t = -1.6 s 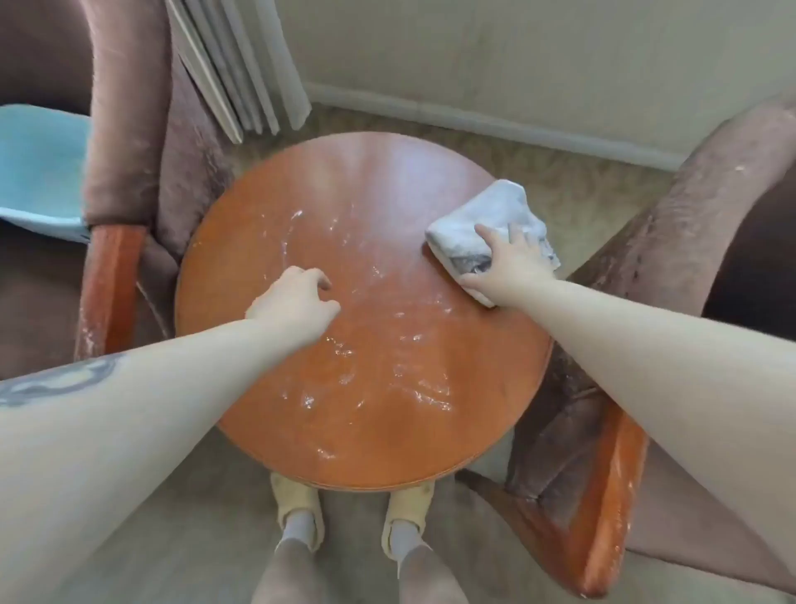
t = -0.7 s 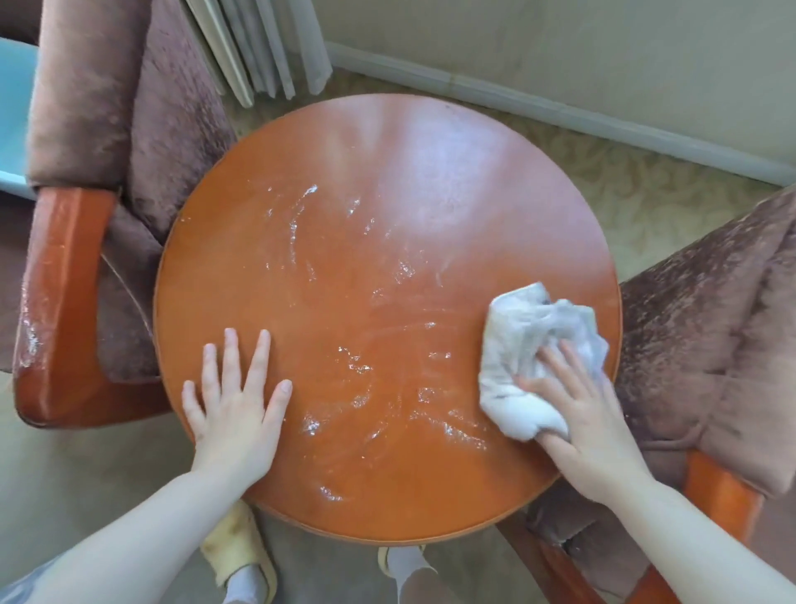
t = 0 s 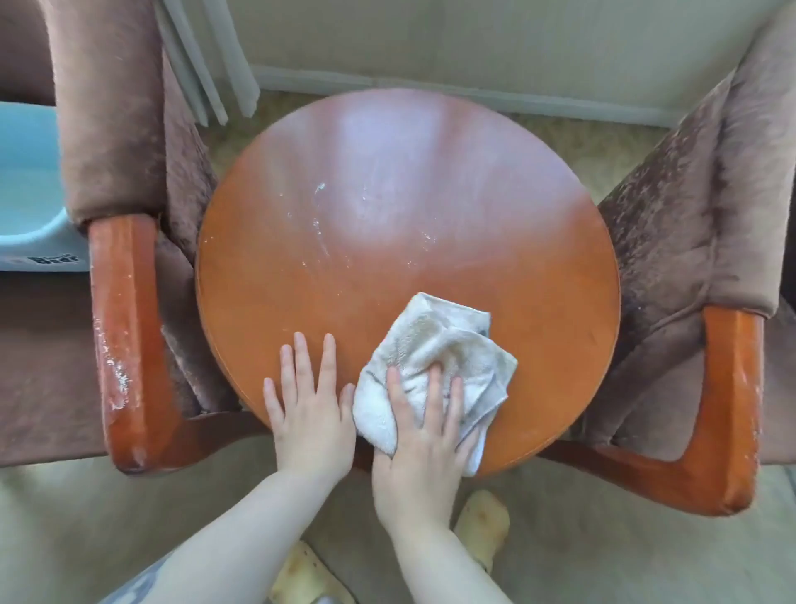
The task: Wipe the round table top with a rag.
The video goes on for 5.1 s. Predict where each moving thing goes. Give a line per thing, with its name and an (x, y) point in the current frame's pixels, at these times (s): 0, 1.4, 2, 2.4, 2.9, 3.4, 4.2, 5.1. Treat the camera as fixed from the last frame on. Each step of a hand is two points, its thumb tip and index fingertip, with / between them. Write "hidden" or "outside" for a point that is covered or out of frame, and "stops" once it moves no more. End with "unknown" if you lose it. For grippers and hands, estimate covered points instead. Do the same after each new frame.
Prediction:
white cleaning rag: (435, 374) (362, 340) (358, 347) (297, 281) (246, 230) (316, 246) (518, 193) (409, 108)
left hand: (346, 380)/(325, 332) (274, 357)/(241, 349) (287, 348)/(238, 338) (316, 336)/(265, 323) (231, 291)/(216, 290) (263, 232)/(243, 211) (342, 226)/(328, 193) (329, 231)/(295, 187)
right hand: (380, 435)/(390, 367) (328, 442)/(313, 397) (414, 374)/(368, 361) (342, 333)/(299, 314) (275, 289)/(232, 264) (329, 321)/(301, 287) (458, 203)/(484, 167) (415, 141)/(404, 110)

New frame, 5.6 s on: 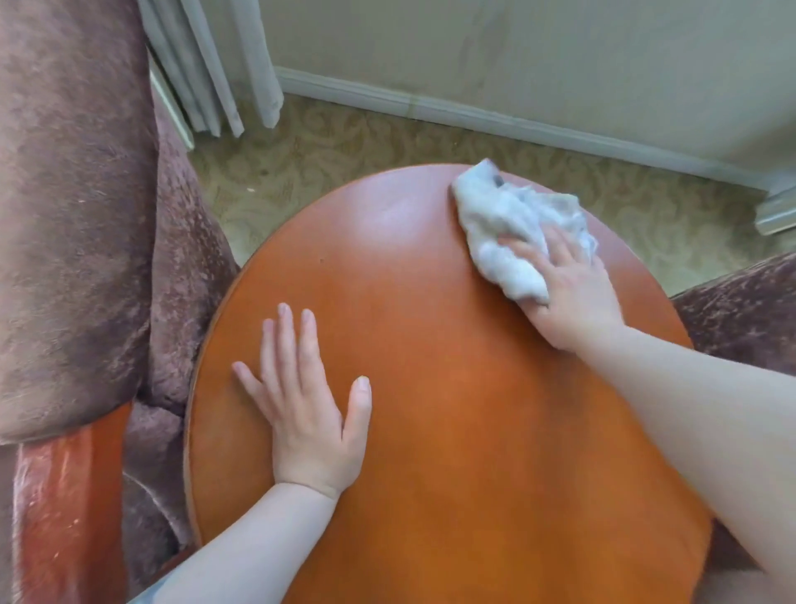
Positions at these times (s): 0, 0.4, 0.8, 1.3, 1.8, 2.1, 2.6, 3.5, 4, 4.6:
white cleaning rag: (520, 228) (518, 361) (524, 346) (556, 429) (456, 598) (471, 517) (455, 552) (653, 530) (632, 444) (654, 351)
left hand: (355, 367)/(304, 307) (376, 379)/(344, 317) (463, 384)/(448, 325) (461, 421)/(451, 359) (343, 555)/(320, 482) (287, 595)/(267, 523) outside/(220, 563) (391, 569)/(364, 492) (416, 504)/(403, 437) (444, 385)/(409, 334)
right hand: (513, 282)/(505, 236) (608, 395)/(546, 384) (576, 421)/(538, 375) (595, 501)/(564, 459) outside (371, 562)/(408, 492) (356, 595)/(383, 522) (591, 559)/(625, 529) (586, 477)/(633, 444) (577, 384)/(612, 343)

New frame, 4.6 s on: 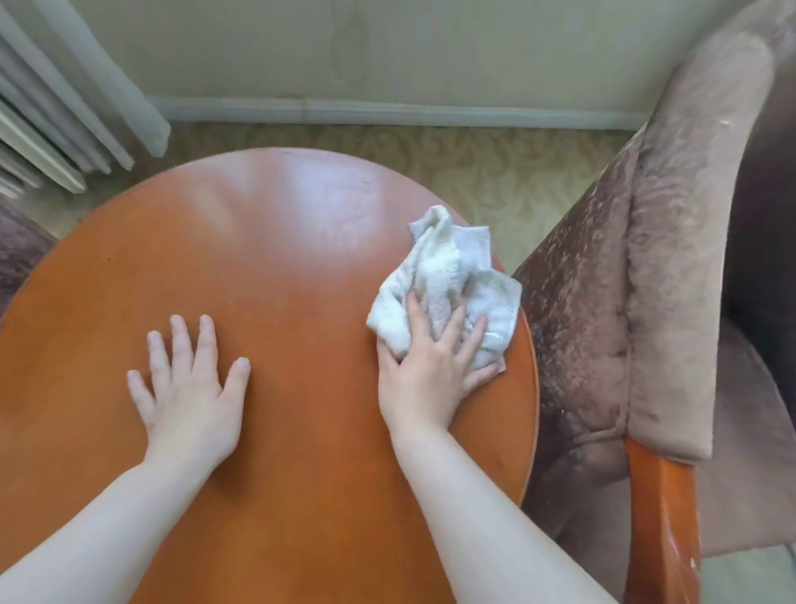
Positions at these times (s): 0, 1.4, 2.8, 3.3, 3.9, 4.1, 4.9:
white cleaning rag: (445, 289) (230, 189) (321, 152) (431, 272) (451, 260) (349, 319) (430, 315)
left hand: (238, 357)/(200, 315) (48, 409)/(1, 368) (103, 362)/(62, 314) (147, 358)/(118, 322) (178, 395)/(157, 342) (174, 403)/(152, 344) (160, 419)/(156, 360)
right hand: (377, 334)/(407, 289) (208, 247)/(206, 203) (345, 206)/(335, 174) (453, 302)/(465, 263) (446, 309)/(466, 283) (330, 416)/(338, 366) (478, 292)/(520, 271)

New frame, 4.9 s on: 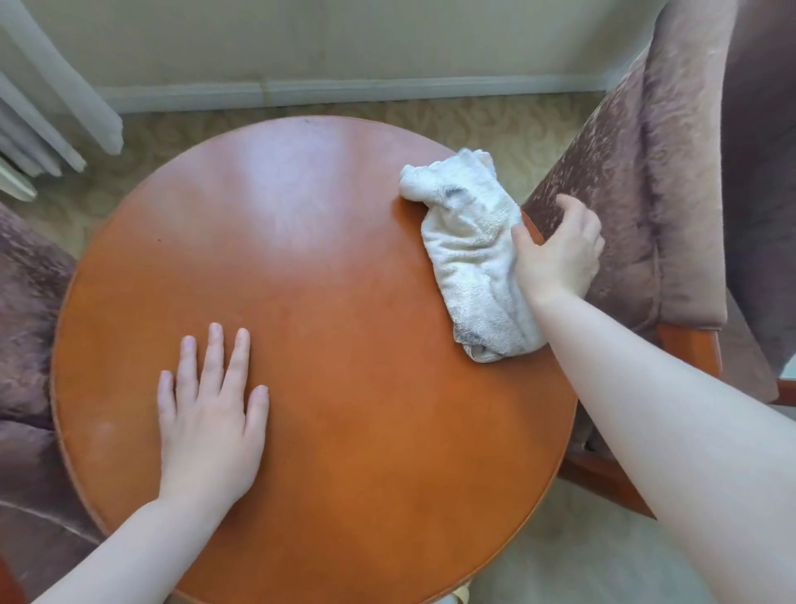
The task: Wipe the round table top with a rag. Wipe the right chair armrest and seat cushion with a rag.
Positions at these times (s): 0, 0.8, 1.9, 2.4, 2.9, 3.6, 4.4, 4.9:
white cleaning rag: (476, 255) (511, 232) (426, 275) (440, 464) (481, 492) (730, 463) (667, 513) (664, 477)
left hand: (257, 382)/(236, 330) (257, 382)/(236, 330) (260, 384)/(235, 334) (260, 389)/(237, 338) (313, 467)/(304, 411) (739, 297)/(722, 229) (718, 289)/(669, 226) (725, 294)/(703, 226)
right hand: (523, 225)/(555, 202) (554, 250)/(556, 218) (372, 287)/(401, 231) (429, 523)/(408, 456) (473, 559)/(448, 487) (755, 434)/(778, 431) (687, 474)/(667, 477) (658, 488)/(634, 480)

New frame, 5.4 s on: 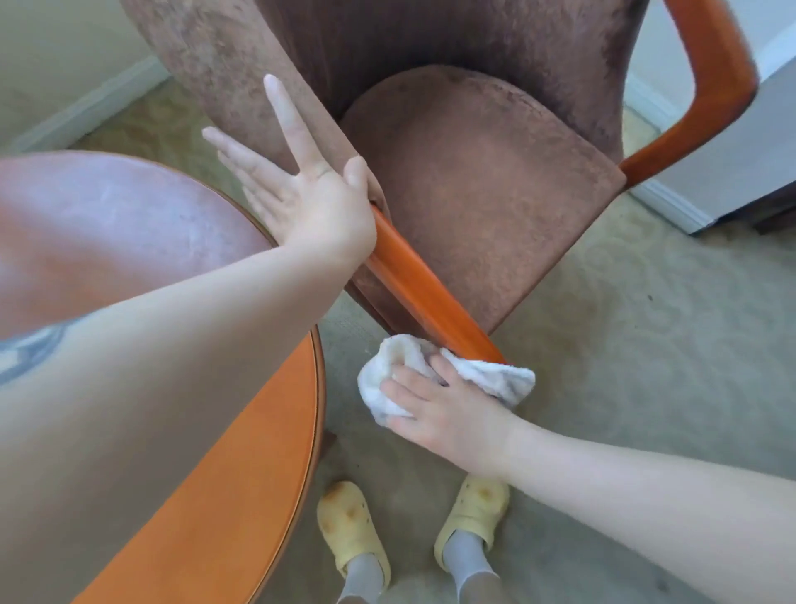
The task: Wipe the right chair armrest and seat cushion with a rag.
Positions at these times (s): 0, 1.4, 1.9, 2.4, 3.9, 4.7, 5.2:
white cleaning rag: (429, 376) (451, 255) (452, 249) (461, 282) (446, 283) (486, 403) (791, 57)
left hand: (349, 161)/(268, 82) (387, 154)/(364, 188) (383, 165)/(363, 194) (390, 158)/(369, 184) (402, 152)/(379, 183) (430, 247)/(399, 276) (635, 75)/(608, 83)
right hand: (429, 406)/(402, 403) (423, 262)/(447, 226) (432, 252)/(461, 209) (437, 321)/(466, 274) (419, 338)/(439, 276) (500, 370)/(497, 364) outside

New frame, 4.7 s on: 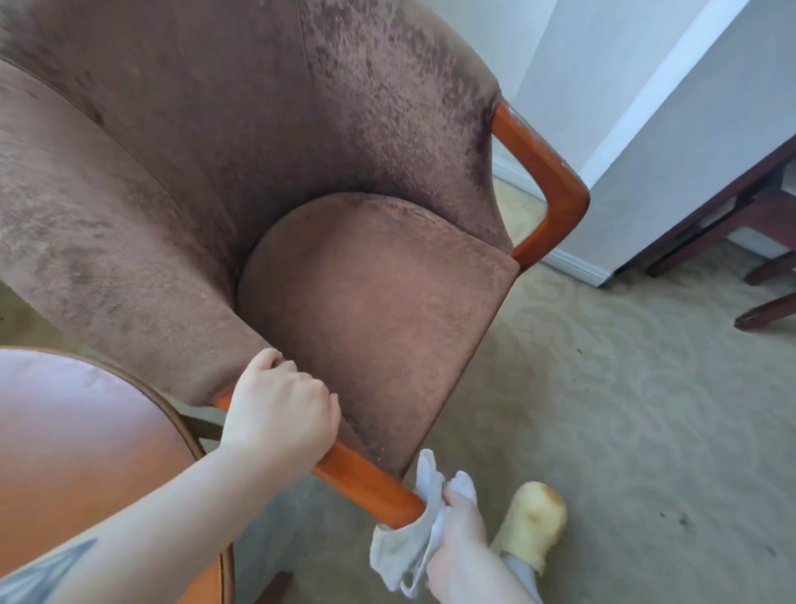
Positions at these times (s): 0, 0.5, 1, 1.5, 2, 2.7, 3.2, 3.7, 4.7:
white cleaning rag: (420, 529) (591, 187) (506, 94) (515, 92) (535, 121) (543, 206) (535, 124) (462, 220) (467, 228)
left hand: (324, 394)/(300, 427) (483, 207)/(467, 211) (474, 44)/(467, 39) (476, 41)/(469, 59) (490, 63)/(472, 81) (489, 65)/(469, 84) (505, 89)/(506, 92) (457, 292)/(423, 257) (453, 302)/(423, 259)
right hand: (428, 489)/(427, 480) (584, 152)/(590, 151) (478, 115)/(489, 79) (504, 110)/(512, 98) (535, 118)/(532, 102) (552, 213)/(544, 216) (532, 158)/(522, 139) (466, 235)/(453, 206) (468, 242)/(449, 206)

